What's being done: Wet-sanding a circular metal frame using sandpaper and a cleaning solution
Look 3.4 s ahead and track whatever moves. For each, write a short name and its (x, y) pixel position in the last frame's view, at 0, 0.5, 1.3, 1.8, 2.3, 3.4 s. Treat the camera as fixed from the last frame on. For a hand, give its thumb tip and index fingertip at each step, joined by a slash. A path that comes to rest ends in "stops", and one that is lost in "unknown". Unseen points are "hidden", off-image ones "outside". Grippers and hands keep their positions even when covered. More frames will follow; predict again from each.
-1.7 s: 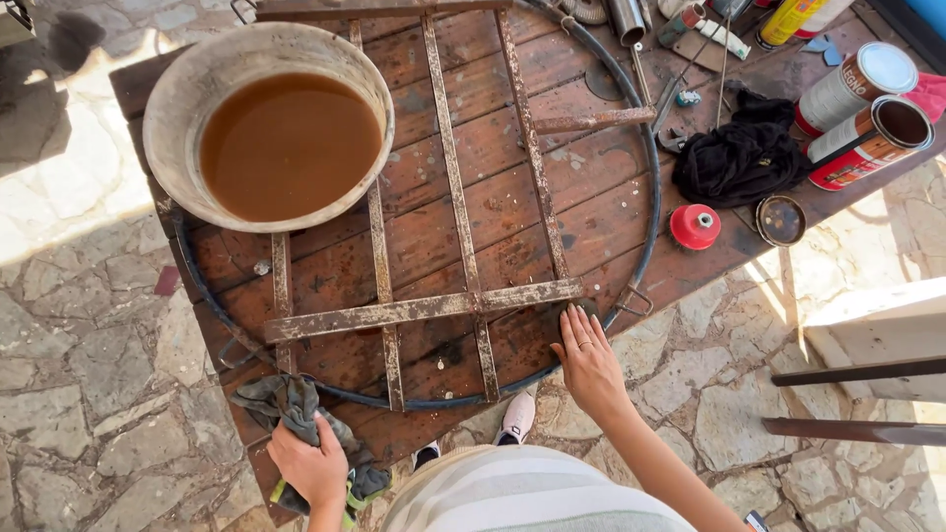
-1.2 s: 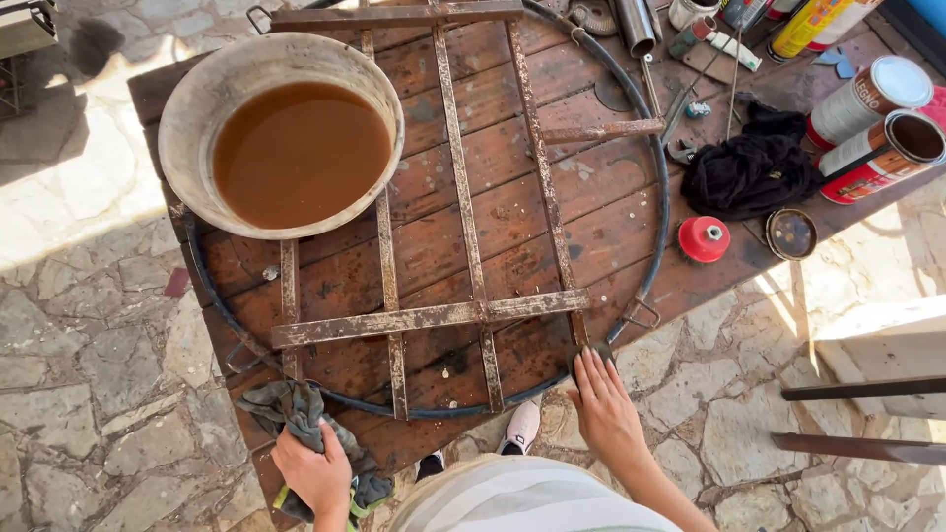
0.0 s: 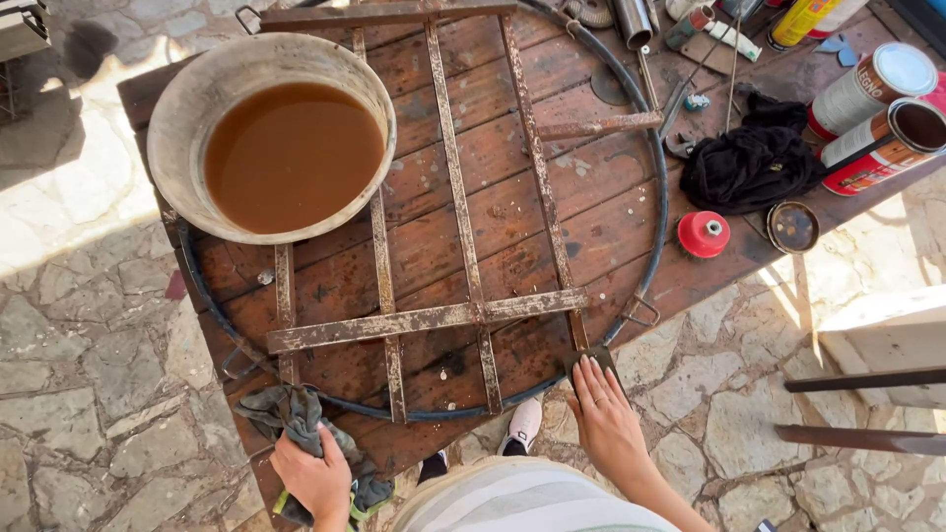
dark sandpaper sheet: (590, 364) (585, 326) (596, 347) (597, 333) (720, 387) (752, 391)
grey rag with yellow-green trim: (305, 436) (308, 438) (313, 459) (483, 337) (538, 342) (558, 347)
left hand: (316, 426)/(295, 432) (319, 426)/(297, 431) (285, 453)/(279, 455) (503, 363)/(480, 338) (595, 375)/(595, 332) (617, 374)/(608, 350)
right hand: (567, 402)/(574, 366) (561, 364)/(569, 331) (570, 384)/(579, 350) (604, 363)/(602, 333) (736, 392)/(720, 369) (803, 391)/(787, 383)

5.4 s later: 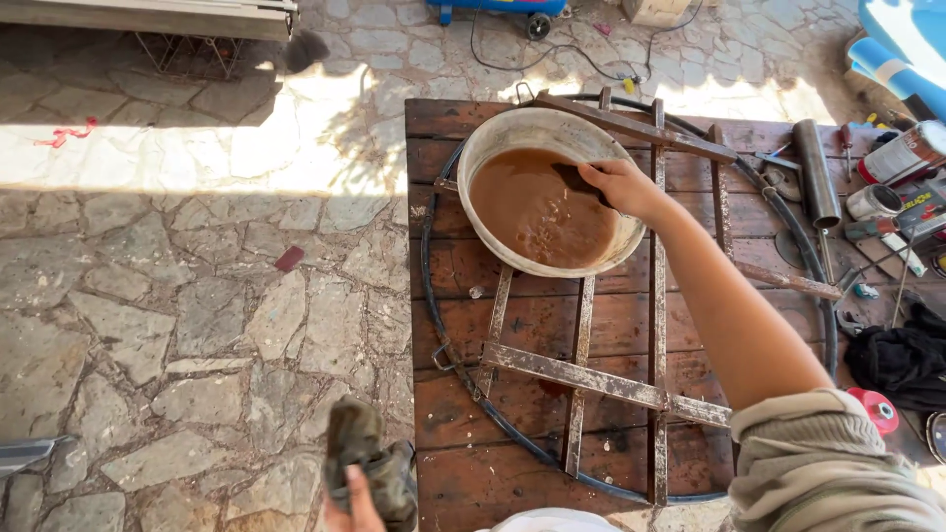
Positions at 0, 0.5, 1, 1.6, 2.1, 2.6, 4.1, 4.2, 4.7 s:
dark sandpaper sheet: (576, 179) (560, 235) (828, 468) (761, 468) (761, 482) (751, 447) (741, 443) (757, 479) (744, 447)
grey rag with yellow-green trim: (370, 464) (423, 437) (425, 432) (432, 431) (435, 438) (430, 439) (419, 432) stops
left hand: (371, 465)/(353, 449) (470, 451)/(447, 425) (462, 448)/(439, 426) (467, 440)/(440, 422) (466, 437)/(437, 423) (463, 436)/(435, 421) stops
right hand: (574, 170)/(579, 170) (580, 219)/(575, 207) (838, 472)/(832, 451) (725, 495)/(742, 462) (722, 504)/(738, 471) (718, 481)/(734, 450) (713, 479)/(730, 449) (715, 498)/(734, 468) (711, 480)/(730, 452)

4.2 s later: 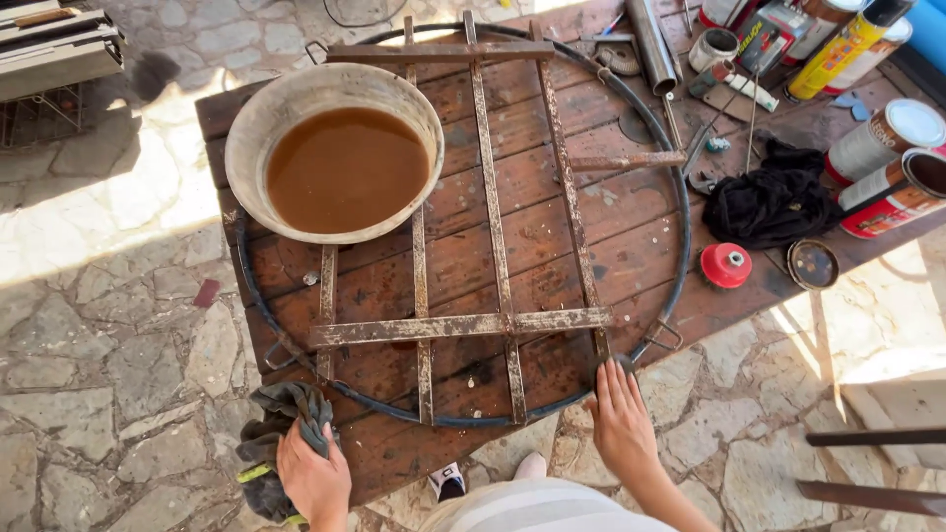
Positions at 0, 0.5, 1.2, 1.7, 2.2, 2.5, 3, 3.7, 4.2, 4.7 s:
dark sandpaper sheet: (615, 365) (600, 338) (601, 336) (586, 339) (592, 354) (588, 344) (597, 358) (604, 347) (597, 340) (598, 340)
right hand: (581, 395)/(595, 361) (574, 379)/(591, 346) (579, 378)/(591, 345) (575, 374)/(587, 343) (574, 386)/(586, 352) (577, 384)/(587, 348) (578, 394)/(587, 357) (581, 381)/(594, 349) stops

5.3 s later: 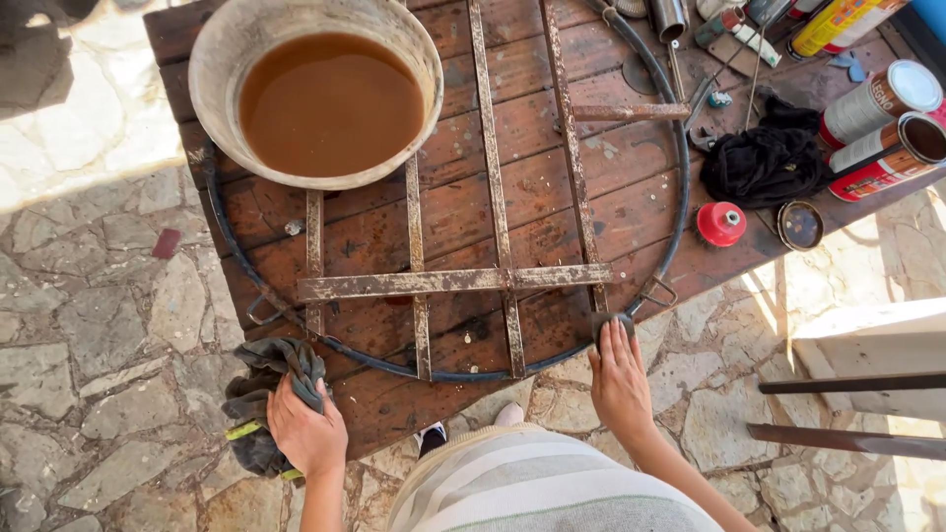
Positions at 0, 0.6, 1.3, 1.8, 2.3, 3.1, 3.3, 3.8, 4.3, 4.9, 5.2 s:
dark sandpaper sheet: (612, 325) (601, 331) (603, 299) (601, 299) (595, 300) (595, 303) (589, 323) (592, 315) (600, 303) (592, 307) (594, 317)
grey rag with yellow-green trim: (272, 392) (272, 392) (273, 391) (274, 389) (272, 391) (271, 390) (272, 393) (270, 393) (274, 387) (277, 379) (281, 374)
right hand: (586, 358)/(600, 326) (579, 360)/(593, 327) (585, 335)/(596, 305) (582, 335)/(598, 305) (579, 332)/(595, 301) (581, 336)/(597, 305) (574, 348)/(587, 318) (581, 339)/(594, 309) (575, 327)/(591, 297) (574, 337)/(591, 307) (582, 346)/(599, 316)

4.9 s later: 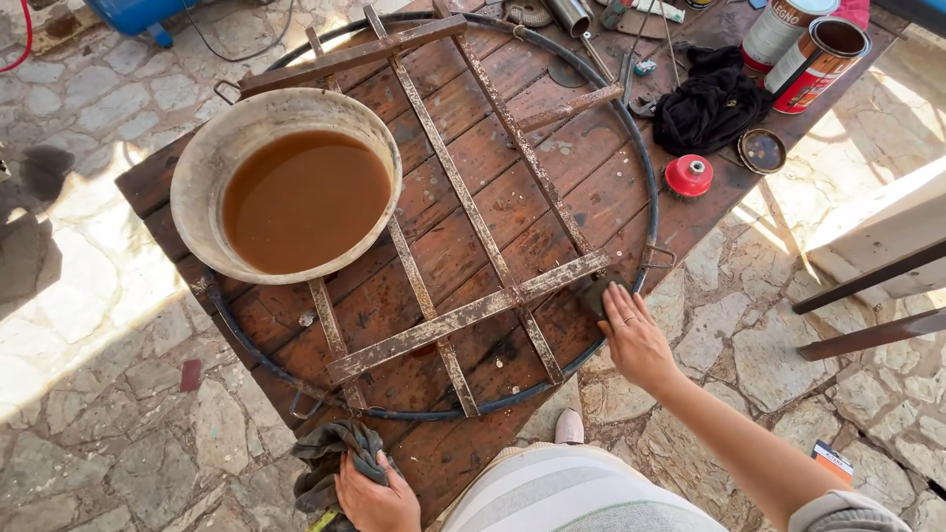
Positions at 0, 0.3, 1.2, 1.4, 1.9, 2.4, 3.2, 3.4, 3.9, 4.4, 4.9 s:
dark sandpaper sheet: (602, 294) (607, 303) (600, 286) (601, 289) (613, 302) (598, 288) (601, 293) (597, 293) (684, 314) (784, 339) (810, 325)
grey rag with yellow-green trim: (336, 463) (337, 457) (333, 458) (333, 458) (333, 457) (331, 453) (335, 453) (335, 453) (362, 421) (580, 295) (612, 343)
left hand: (379, 452)/(349, 453) (382, 451)/(350, 452) (377, 451)/(348, 452) (378, 451)/(348, 452) (378, 451)/(347, 452) (378, 449)/(348, 449) (377, 447)/(347, 447) (376, 448)/(345, 449) (432, 441)/(401, 428) (650, 299)/(633, 272) (661, 340)/(647, 338)
right hand: (595, 328)/(600, 294) (606, 333)/(611, 300) (587, 320)/(593, 286) (590, 320)/(596, 287) (610, 333)/(616, 299) (594, 320)/(596, 286) (598, 323)/(600, 289) (596, 320)/(597, 286) (663, 323)/(661, 289) (796, 346)/(788, 319) (829, 337)/(810, 309)

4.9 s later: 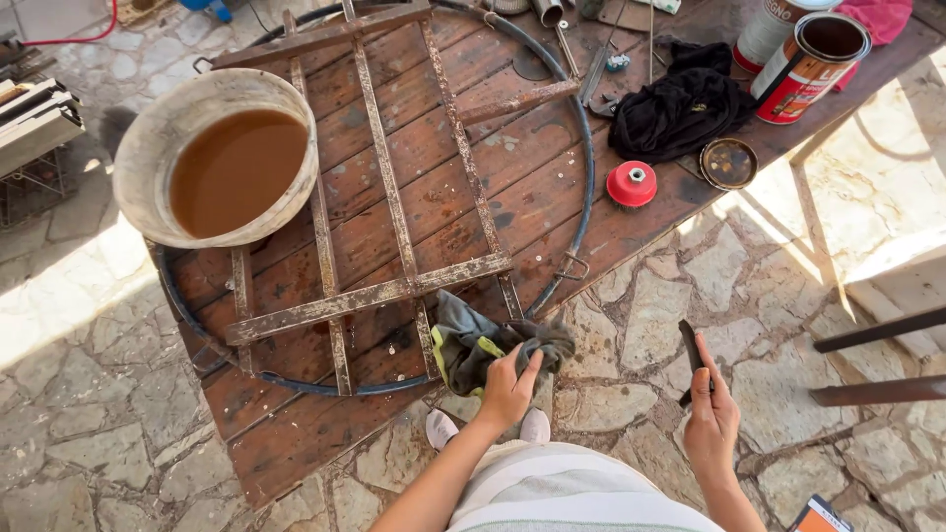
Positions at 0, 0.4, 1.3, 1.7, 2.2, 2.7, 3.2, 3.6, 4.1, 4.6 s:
dark sandpaper sheet: (692, 356) (704, 359) (698, 331) (673, 338) (560, 257) (368, 231) (274, 148) (212, 160) (343, 158) (472, 177)
grey rag with yellow-green trim: (495, 346) (505, 298) (417, 316) (443, 427) (250, 501) (264, 414) (286, 404) (272, 407) (267, 419) (280, 424)
left hand: (538, 350)/(539, 347) (550, 299)/(544, 296) (449, 332)/(436, 308) (405, 403)/(433, 401) outside/(207, 526) (263, 405)/(251, 402) (298, 395)/(285, 402) (283, 402)/(271, 407) (267, 410)/(252, 410) (271, 417)/(277, 437)
right hand: (703, 372)/(701, 339) (720, 379)/(719, 345) (731, 347)/(713, 335) (719, 335)/(702, 325) (597, 242)/(571, 236) (378, 204)/(374, 213) (254, 167)/(274, 144) (201, 183)/(222, 166) (349, 144)/(352, 143) (493, 196)/(474, 175)

